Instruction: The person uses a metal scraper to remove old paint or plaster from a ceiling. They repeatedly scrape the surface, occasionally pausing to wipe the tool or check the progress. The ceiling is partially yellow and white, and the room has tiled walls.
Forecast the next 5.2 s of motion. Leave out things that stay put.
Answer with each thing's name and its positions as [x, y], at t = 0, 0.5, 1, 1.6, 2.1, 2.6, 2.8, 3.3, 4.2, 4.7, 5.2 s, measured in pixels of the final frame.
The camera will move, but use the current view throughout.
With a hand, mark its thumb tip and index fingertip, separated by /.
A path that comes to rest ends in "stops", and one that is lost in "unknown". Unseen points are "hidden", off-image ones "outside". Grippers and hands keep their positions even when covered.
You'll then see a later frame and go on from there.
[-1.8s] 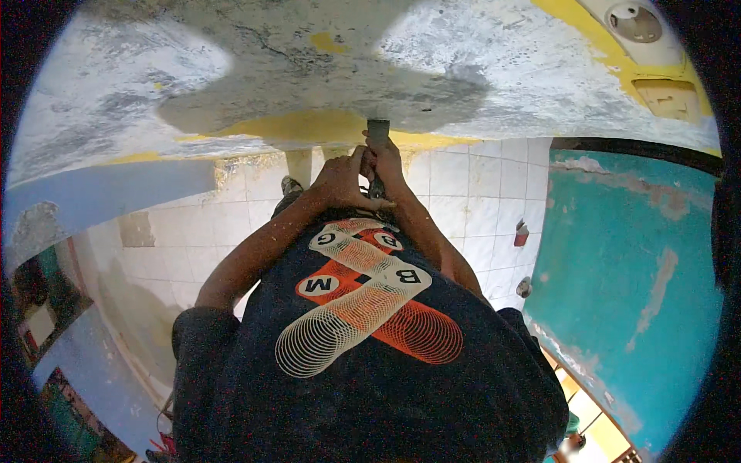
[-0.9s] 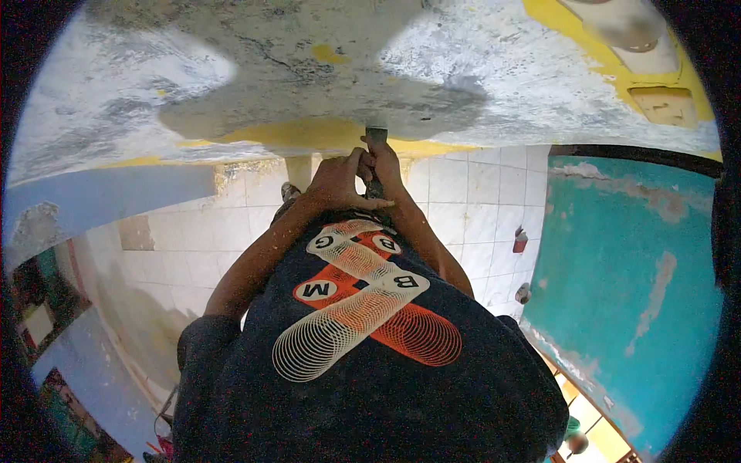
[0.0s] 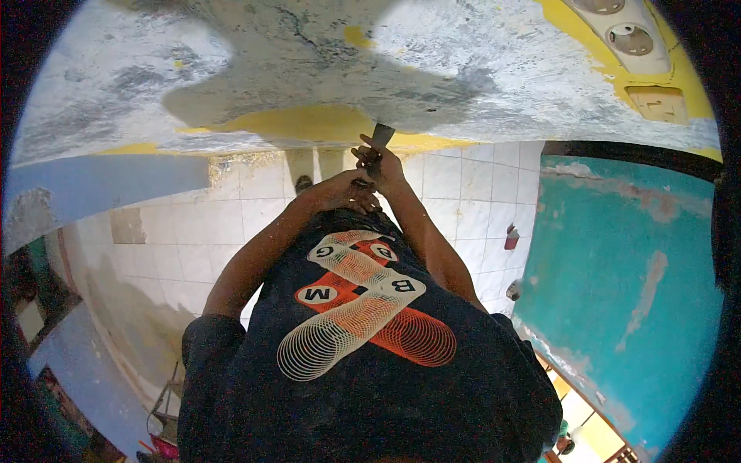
metal scraper with dark handle: [375, 148] [367, 159] [371, 149] [378, 142] [375, 140] [376, 138] [375, 139] [376, 139] [379, 139] [360, 141] [369, 151]
left hand: [371, 177]/[375, 192] [372, 153]/[368, 169] [364, 139]/[372, 163] [373, 141]/[376, 164] [373, 140]/[377, 163] [375, 139]/[376, 160] [376, 135]/[378, 155] [375, 138]/[378, 158] [380, 134]/[379, 151] [360, 136]/[361, 153] [372, 157]/[369, 173]
right hand: [373, 143]/[361, 138] [372, 143]/[366, 141] [371, 135]/[367, 140] [374, 141]/[372, 137] [375, 139]/[371, 141] [376, 136]/[371, 141] [374, 135]/[369, 140] [376, 136]/[372, 143] [378, 137]/[368, 141] [378, 130]/[367, 135] [399, 144]/[376, 138]

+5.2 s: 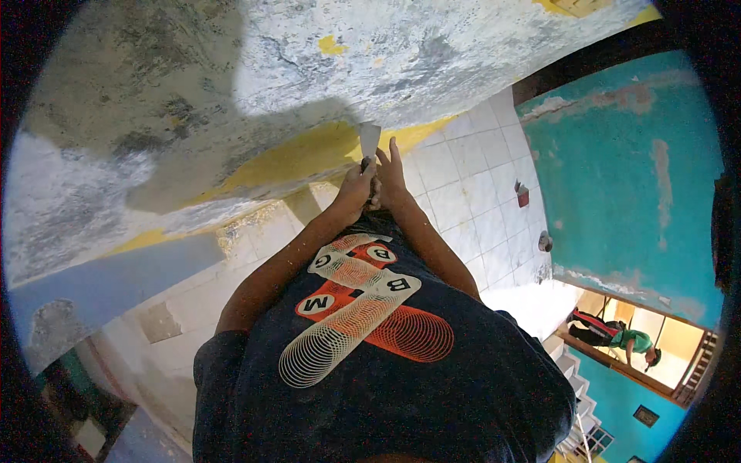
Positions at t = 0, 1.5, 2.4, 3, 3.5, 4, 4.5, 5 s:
metal scraper with dark handle: [368, 156] [365, 144] stops
left hand: [374, 160]/[376, 176] [364, 143]/[373, 155] [369, 142]/[379, 161] [370, 143]/[379, 163] [362, 140]/[369, 159] [363, 137]/[370, 159] [368, 136]/[375, 159] [370, 135]/[373, 160]
right hand: [391, 143]/[368, 147] [360, 135]/[360, 142] [367, 138]/[363, 139] [363, 136]/[363, 138] [359, 142]/[360, 146] [360, 136]/[357, 141] [363, 129]/[360, 133] [366, 129]/[364, 131]

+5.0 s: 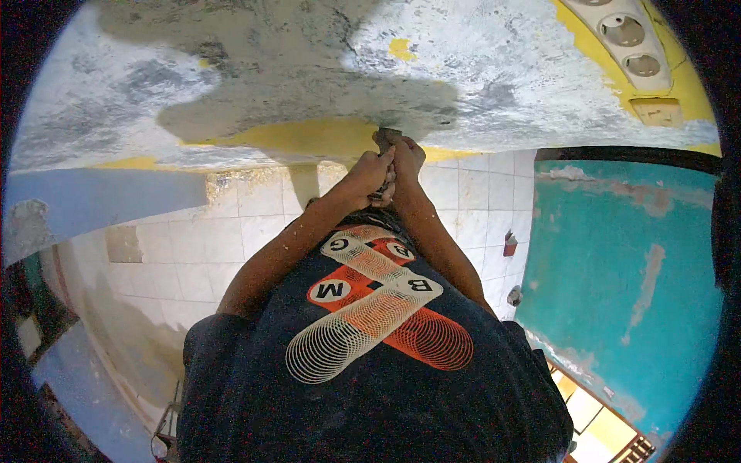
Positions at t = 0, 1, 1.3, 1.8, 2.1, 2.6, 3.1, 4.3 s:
metal scraper with dark handle: [386, 149] [382, 150] [385, 156] [387, 187] [360, 180] [372, 176] [403, 161] [431, 152]
left hand: [393, 145]/[387, 171] [391, 146]/[392, 168] [399, 159]/[395, 172] [384, 197]/[379, 203] [368, 192]/[363, 198] [375, 189]/[371, 198] [406, 183]/[394, 180] [442, 169]/[441, 159]
right hand: [391, 136]/[388, 137] [386, 132]/[385, 133] [394, 137]/[383, 139] [394, 203]/[408, 199] [400, 259]/[398, 242] [387, 209]/[391, 197] [430, 150]/[389, 151] [431, 141]/[414, 143]

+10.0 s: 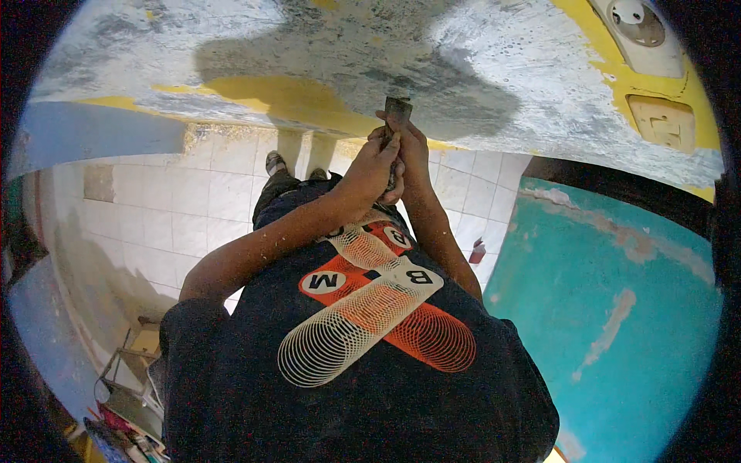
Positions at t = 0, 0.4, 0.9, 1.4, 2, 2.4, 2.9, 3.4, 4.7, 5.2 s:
metal scraper with dark handle: [393, 128] [384, 129] [355, 138] [342, 134] [337, 130] [346, 125] [345, 118] stops
left hand: [401, 140]/[404, 140] [382, 140]/[385, 136] [357, 136]/[359, 142] [338, 134]/[341, 151] [326, 126]/[331, 153] [335, 121]/[344, 150] [340, 124]/[347, 143] [340, 131]/[346, 149] [340, 116]/[346, 135] [343, 120]/[345, 142]
right hand: [392, 119]/[381, 116] [379, 117]/[369, 120] [361, 126]/[347, 128] [345, 120]/[337, 122] [338, 118]/[335, 115] [344, 116]/[340, 114] [342, 114]/[336, 114] stops

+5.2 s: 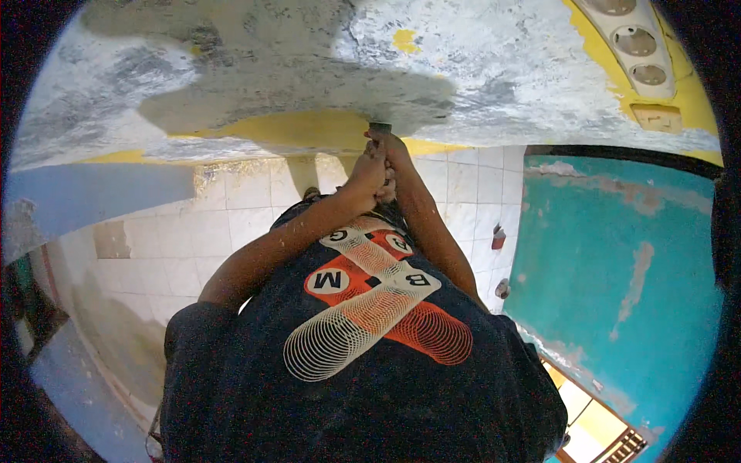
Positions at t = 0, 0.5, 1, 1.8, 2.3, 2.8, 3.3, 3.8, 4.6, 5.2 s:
right hand: [372, 131]/[366, 135] [384, 133]/[379, 135] [385, 129]/[382, 134] [385, 129]/[383, 134] [385, 134]/[383, 135] [386, 130]/[380, 131] [382, 129]/[376, 130] [379, 126]/[374, 125] [374, 132]/[372, 134] [378, 132]/[373, 132]

